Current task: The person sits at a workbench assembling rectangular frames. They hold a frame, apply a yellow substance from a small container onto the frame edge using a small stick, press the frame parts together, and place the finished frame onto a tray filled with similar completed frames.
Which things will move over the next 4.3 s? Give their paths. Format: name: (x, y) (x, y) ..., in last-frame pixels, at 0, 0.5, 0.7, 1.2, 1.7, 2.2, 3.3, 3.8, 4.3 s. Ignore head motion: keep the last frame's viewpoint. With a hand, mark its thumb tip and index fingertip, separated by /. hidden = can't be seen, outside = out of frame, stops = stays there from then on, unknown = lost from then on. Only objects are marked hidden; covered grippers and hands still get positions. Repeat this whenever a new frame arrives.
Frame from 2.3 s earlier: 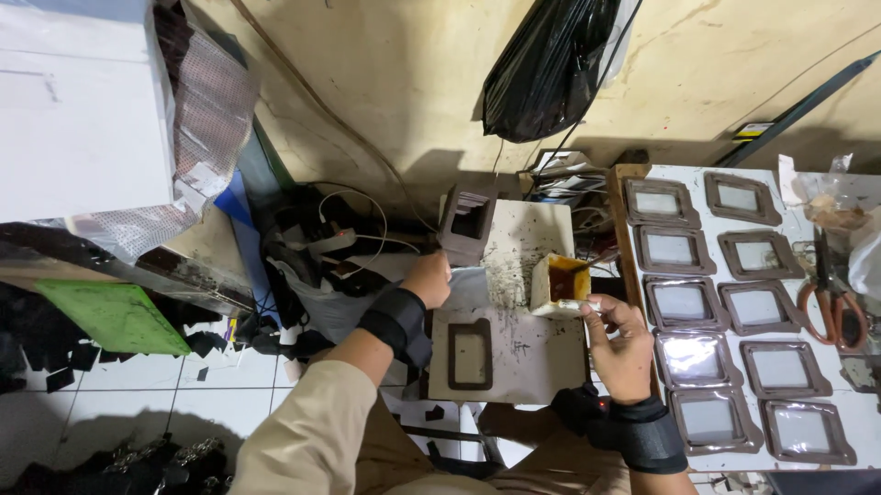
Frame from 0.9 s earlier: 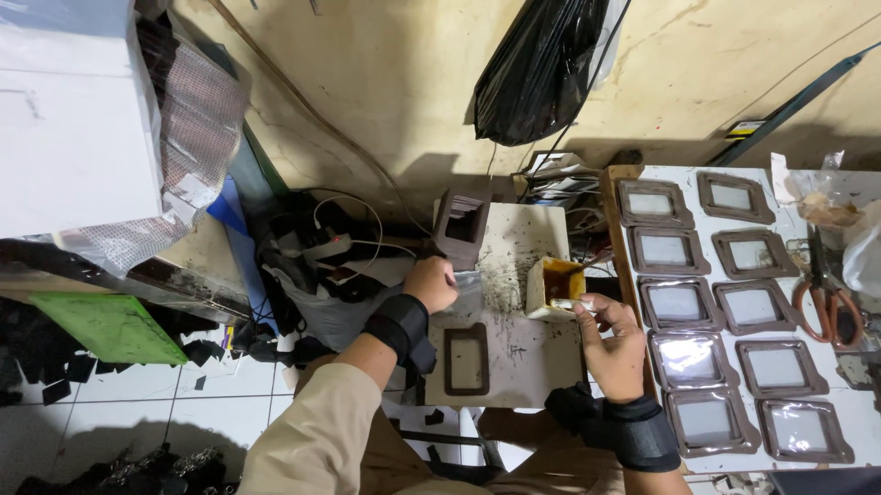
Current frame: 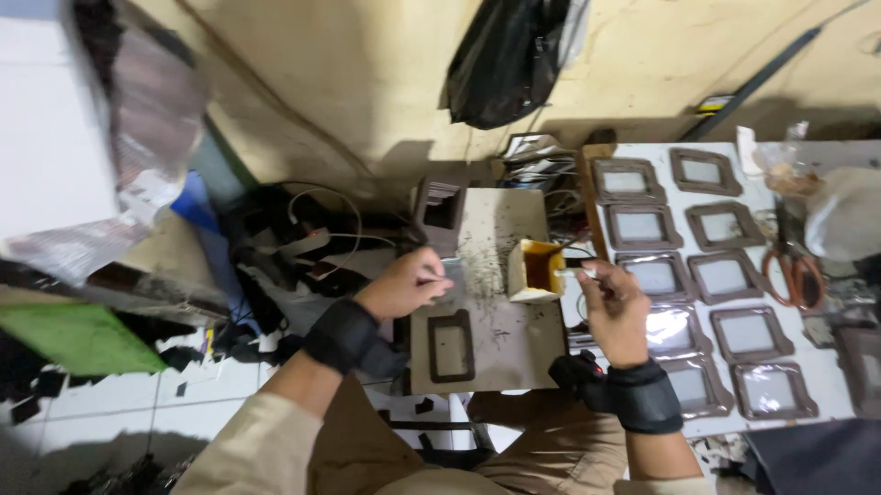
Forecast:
small white glue applicator stick: (570, 274) (539, 264) (536, 263) (543, 268) (525, 287) (507, 301) (529, 323) (529, 314) (547, 289)
clear plastic sheet: (443, 283) (451, 285) (457, 293) (454, 302) (454, 315) (469, 324) (483, 312) (487, 309) (490, 299)
left hand: (442, 288)/(442, 272) (448, 307)/(449, 293) (455, 310)/(463, 297) (456, 311)/(465, 303) (467, 336)/(483, 317) (472, 348)/(490, 326) (472, 332)/(491, 311) (474, 327)/(491, 304) (493, 316)/(486, 303)
right hand: (581, 278)/(585, 267) (542, 263)/(544, 252) (533, 264)/(534, 255) (551, 265)/(549, 253) (538, 289)/(533, 274) (519, 305)/(512, 291) (542, 329)/(536, 321) (540, 319)/(534, 311) (559, 297)/(558, 285)

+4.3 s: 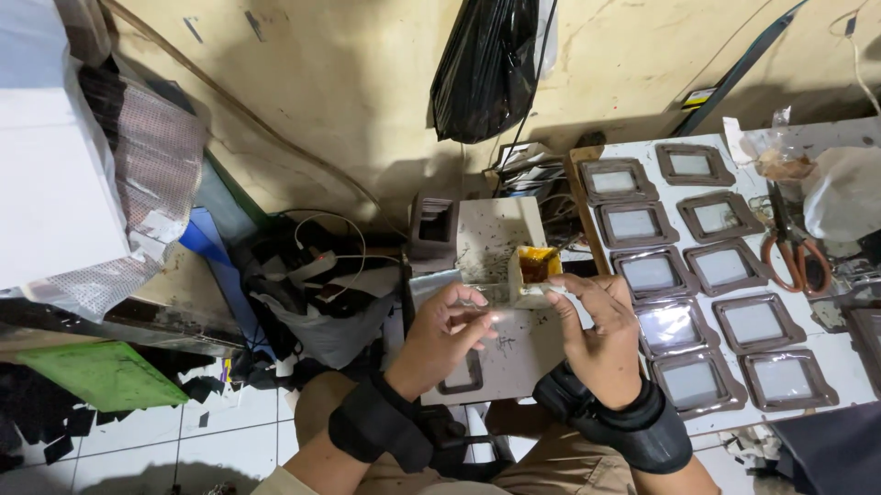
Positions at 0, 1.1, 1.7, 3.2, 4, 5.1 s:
small white glue applicator stick: (540, 287) (524, 312) (536, 323) (522, 319) (557, 307) (547, 276)
clear plastic sheet: (487, 302) (480, 289) (472, 282) (488, 292) (474, 294) (443, 292)
left hand: (491, 319)/(484, 307) (487, 303)/(481, 288) (472, 291)/(458, 295) (475, 293)/(466, 304) (468, 287)/(465, 284) (448, 303)/(433, 289)
right hand: (552, 295)/(550, 283) (533, 320)/(532, 308) (547, 333)/(545, 312) (531, 331)/(532, 314) (572, 318)/(568, 311) (553, 272)/(554, 264)

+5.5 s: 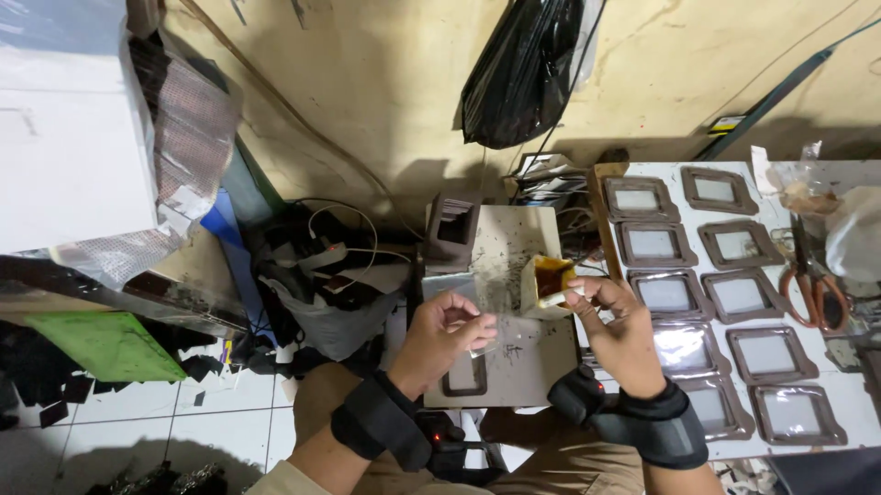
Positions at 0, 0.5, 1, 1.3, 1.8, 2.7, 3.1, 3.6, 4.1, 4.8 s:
small white glue applicator stick: (556, 297) (545, 296) (544, 301) (541, 306) (534, 323) (570, 328) (602, 316) (547, 316) (535, 324) (559, 331)
clear plastic sheet: (487, 316) (495, 328) (499, 328) (500, 329) (493, 311) (492, 299) (457, 295) (447, 298) (388, 280) (430, 292)
left hand: (490, 321)/(483, 311) (494, 341)/(496, 306) (498, 339)/(502, 305) (498, 332)/(500, 301) (492, 318)/(492, 289) (481, 315)/(481, 294) (463, 305)/(458, 283) (449, 310)/(444, 286) (392, 293)/(383, 277) (429, 302)/(420, 287)
right hand: (566, 296)/(567, 285) (557, 301)/(561, 288) (554, 304)/(554, 297) (548, 314)/(550, 311) (540, 330)/(539, 319) (579, 347)/(578, 333) (593, 314)/(595, 307) (558, 327)/(560, 316) (542, 330)/(544, 326) (558, 344)/(562, 346)

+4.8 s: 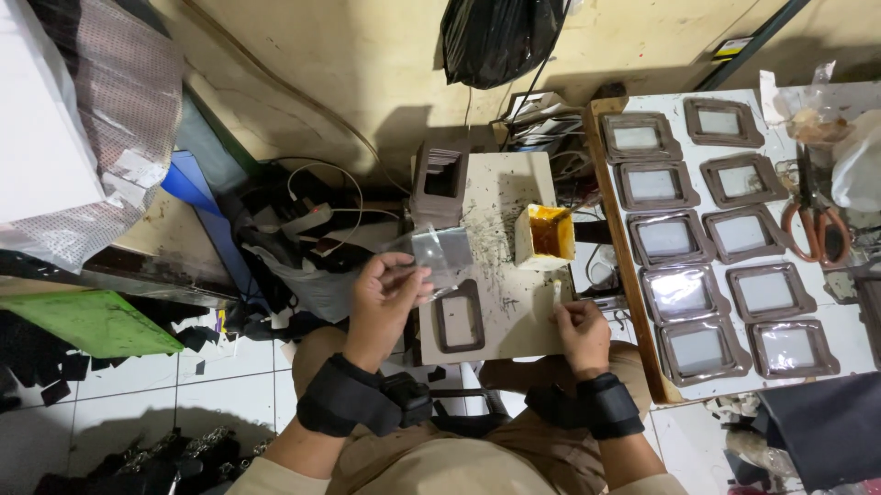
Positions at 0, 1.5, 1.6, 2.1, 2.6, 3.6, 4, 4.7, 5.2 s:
clear plastic sheet: (420, 264) (468, 292) (469, 291) (473, 300) (477, 318) (462, 312) (456, 318) stops
left hand: (419, 275)/(409, 259) (468, 292)/(462, 282) (470, 294)/(465, 283) (475, 305)/(470, 294) (475, 315)/(470, 304) (438, 320)/(439, 323) stops
right hand: (557, 306)/(561, 307) (521, 305)/(537, 278) (524, 304)/(540, 278) (513, 314)/(528, 288) (505, 325)/(515, 308) (489, 316)/(503, 271) (479, 313)/(492, 277) stops

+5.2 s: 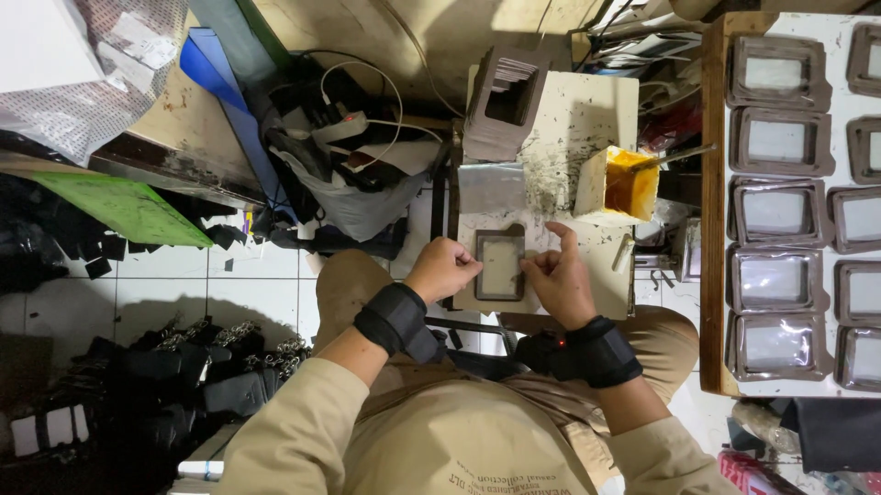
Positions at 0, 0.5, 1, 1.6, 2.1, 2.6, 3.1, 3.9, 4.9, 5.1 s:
left hand: (479, 266)/(476, 269) (478, 266)/(477, 267) (478, 267)/(476, 268) (476, 263)/(474, 265) (477, 263)/(474, 265) (476, 261)/(474, 267) (477, 266)/(469, 269) (478, 254)/(482, 244) stops
right hand: (529, 264)/(548, 228) (527, 265)/(548, 229) (526, 265)/(546, 228) (527, 264)/(546, 227) (528, 262)/(545, 226) (525, 265)/(545, 226) (526, 265)/(552, 226) (498, 245)/(544, 195) (522, 246)/(562, 201) (524, 261)/(562, 208)

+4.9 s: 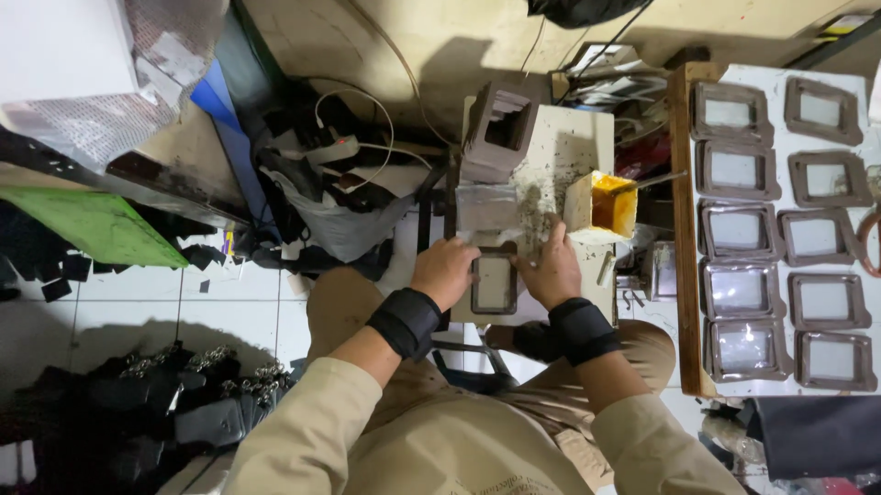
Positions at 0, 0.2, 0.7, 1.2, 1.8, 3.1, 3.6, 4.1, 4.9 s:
clear plastic sheet: (494, 281) (493, 278) (493, 274) (494, 274) (493, 277) (681, 345) outside outside hidden
brown rectangular frame: (494, 279) (493, 278) (493, 273) (494, 273) (493, 276) (702, 358) outside outside outside
left hand: (479, 274)/(475, 256) (479, 288)/(474, 256) (476, 302)/(474, 253) (474, 300)/(474, 253) (475, 303)/(473, 247) (499, 299)/(498, 266) (458, 293)/(456, 269) (446, 280)/(447, 262) (464, 288)/(458, 267)
right hand: (514, 259)/(549, 216) (517, 273)/(551, 222) (493, 302)/(527, 240) (485, 304)/(525, 242) (517, 294)/(556, 236) (712, 352)/(768, 312) outside outside outside

